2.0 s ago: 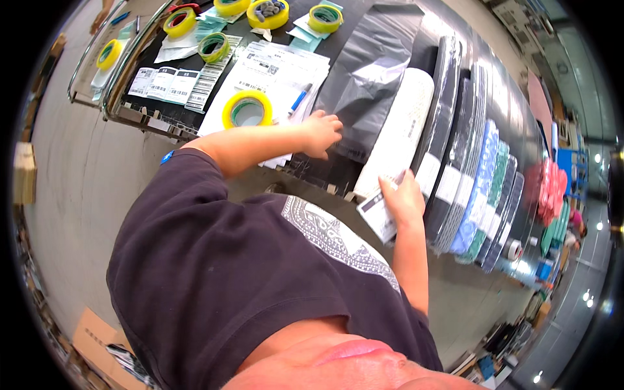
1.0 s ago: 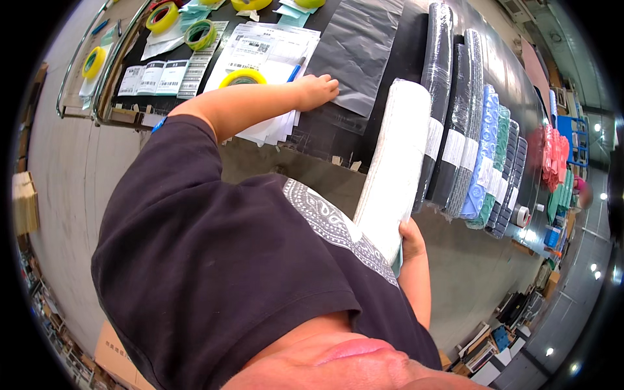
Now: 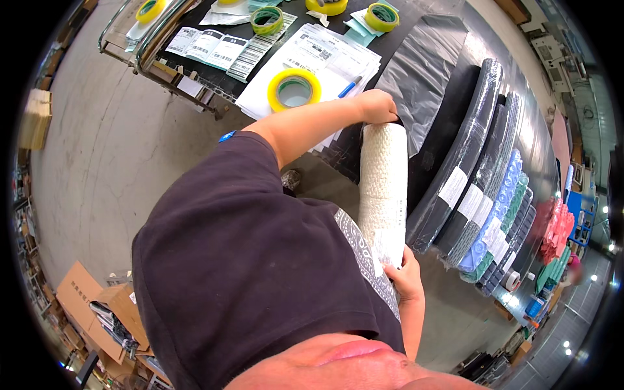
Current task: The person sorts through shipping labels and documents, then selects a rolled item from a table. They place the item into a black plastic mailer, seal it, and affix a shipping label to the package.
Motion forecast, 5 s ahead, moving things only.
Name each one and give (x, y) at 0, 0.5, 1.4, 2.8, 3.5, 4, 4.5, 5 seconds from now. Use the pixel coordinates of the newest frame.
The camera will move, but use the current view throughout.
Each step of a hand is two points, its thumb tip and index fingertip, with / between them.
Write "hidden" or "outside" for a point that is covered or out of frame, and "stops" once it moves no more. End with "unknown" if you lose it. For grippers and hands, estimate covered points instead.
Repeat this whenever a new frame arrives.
white rolled mat: (383, 200) (383, 212) (364, 145) hidden hidden hidden hidden hidden
black plastic mailer bag: (423, 76) (421, 90) (427, 77) (517, 91) (544, 62) (424, 146) (386, 167) (374, 182)
white shipping label: hidden hidden (394, 176) (593, 202) hidden (401, 292) (350, 282) (357, 267)
left hand: (393, 120)/(393, 118) (393, 148)/(405, 141) (383, 109)/(377, 104) unknown
right hand: (380, 265)/(391, 242) (380, 262)/(387, 240) (406, 144)/(411, 144) unknown

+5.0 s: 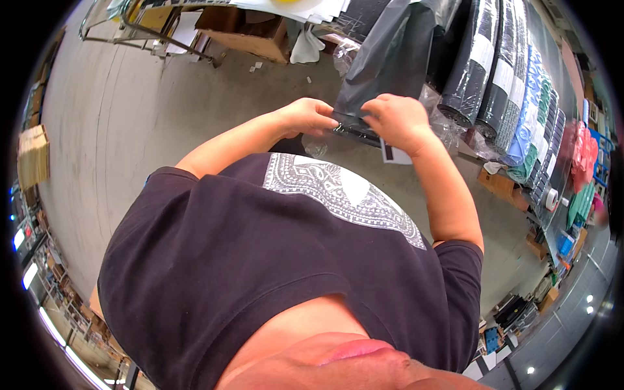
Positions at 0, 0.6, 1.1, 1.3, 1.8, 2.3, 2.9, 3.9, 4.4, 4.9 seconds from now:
black plastic mailer bag: (395, 44) (407, 48) (403, 52) (394, 61) (403, 41) (424, 37) (430, 38) outside outside (429, 0)
white shipping label: (395, 153) (370, 154) hidden hidden hidden hidden hidden (477, 23) (469, 27) (460, 30)
left hand: (335, 123)/(335, 121) (324, 124)/(339, 120) (333, 93)/(331, 92) (322, 88)/(323, 86) (358, 43)/(393, 31) (357, 46)/(382, 31) (378, 29)/(383, 29) outside outside outside
right hand: (371, 118)/(370, 110) (344, 127)/(351, 120) (350, 165)/(364, 159) (384, 218)/(390, 214) (432, 90)/(430, 64) (444, 76)/(432, 57) (460, 73)/(448, 60) outside outside/(460, 3) (462, 1)/(464, 5)

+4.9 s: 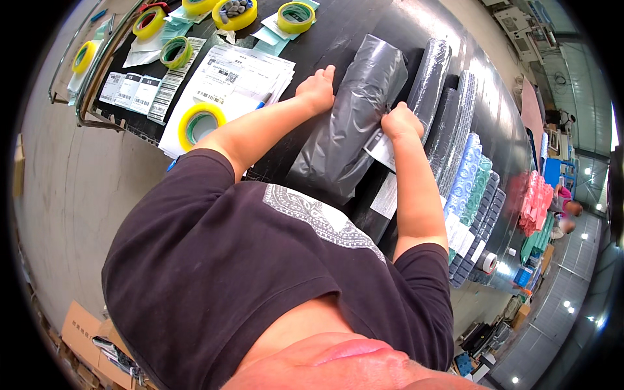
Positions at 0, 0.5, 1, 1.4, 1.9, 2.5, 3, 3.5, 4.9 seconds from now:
black plastic mailer bag: (351, 119) (343, 125) (332, 134) (354, 87) (347, 69) (326, 59) stops
white shipping label: (380, 149) (374, 145) (314, 182) (320, 121) (336, 117) (354, 155) (260, 204) (247, 220) (281, 150)
black pen: (111, 23) (111, 23) (111, 23) (111, 23) (111, 23) (111, 23) (122, 16) (132, 11) (228, 91)
left hand: (334, 90)/(332, 73) (352, 110)/(349, 107) (337, 111)/(347, 105) (360, 63)/(360, 65) (356, 59)/(362, 48) (149, 88)/(155, 66) (114, 32)/(117, 24) (125, 13)/(126, 15) (260, 146)/(264, 137)
right hand: (388, 114)/(392, 114) (365, 97)/(360, 112) (342, 143)/(322, 137) (358, 85)/(332, 95) (352, 80)/(328, 90) (368, 105)/(344, 104) (287, 150)/(279, 142) (277, 171)/(276, 171) (301, 157)/(296, 144)

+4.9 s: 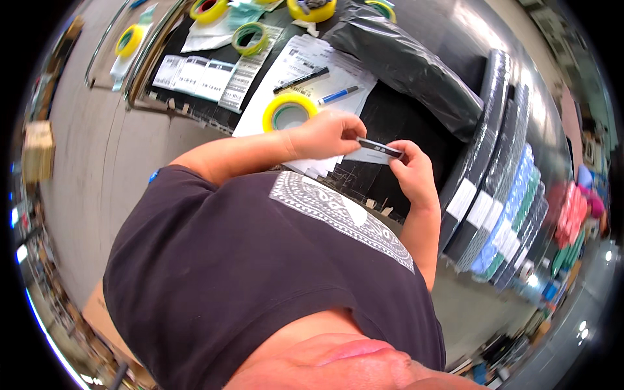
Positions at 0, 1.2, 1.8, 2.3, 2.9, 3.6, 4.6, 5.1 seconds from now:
white shipping label: (374, 151) (311, 64) (368, 117) (360, 112) (375, 114) (393, 92) (422, 52) (417, 54)
light blue label backing paper: hidden hidden hidden hidden hidden (425, 136) (432, 103) (423, 102)
left hand: (355, 145)/(358, 137) (305, 66)/(303, 62) (349, 78)/(354, 69) (368, 73)/(373, 65) (378, 78)/(386, 79) (382, 67)/(382, 66) (408, 34)/(401, 34) (407, 37)/(398, 36)
right hand: (391, 159)/(387, 146) (325, 63)/(329, 46) (359, 93)/(359, 92) (368, 88)/(370, 75) (377, 86)/(380, 79) (422, 76)/(405, 63) (444, 95)/(443, 96) (435, 95)/(436, 98)

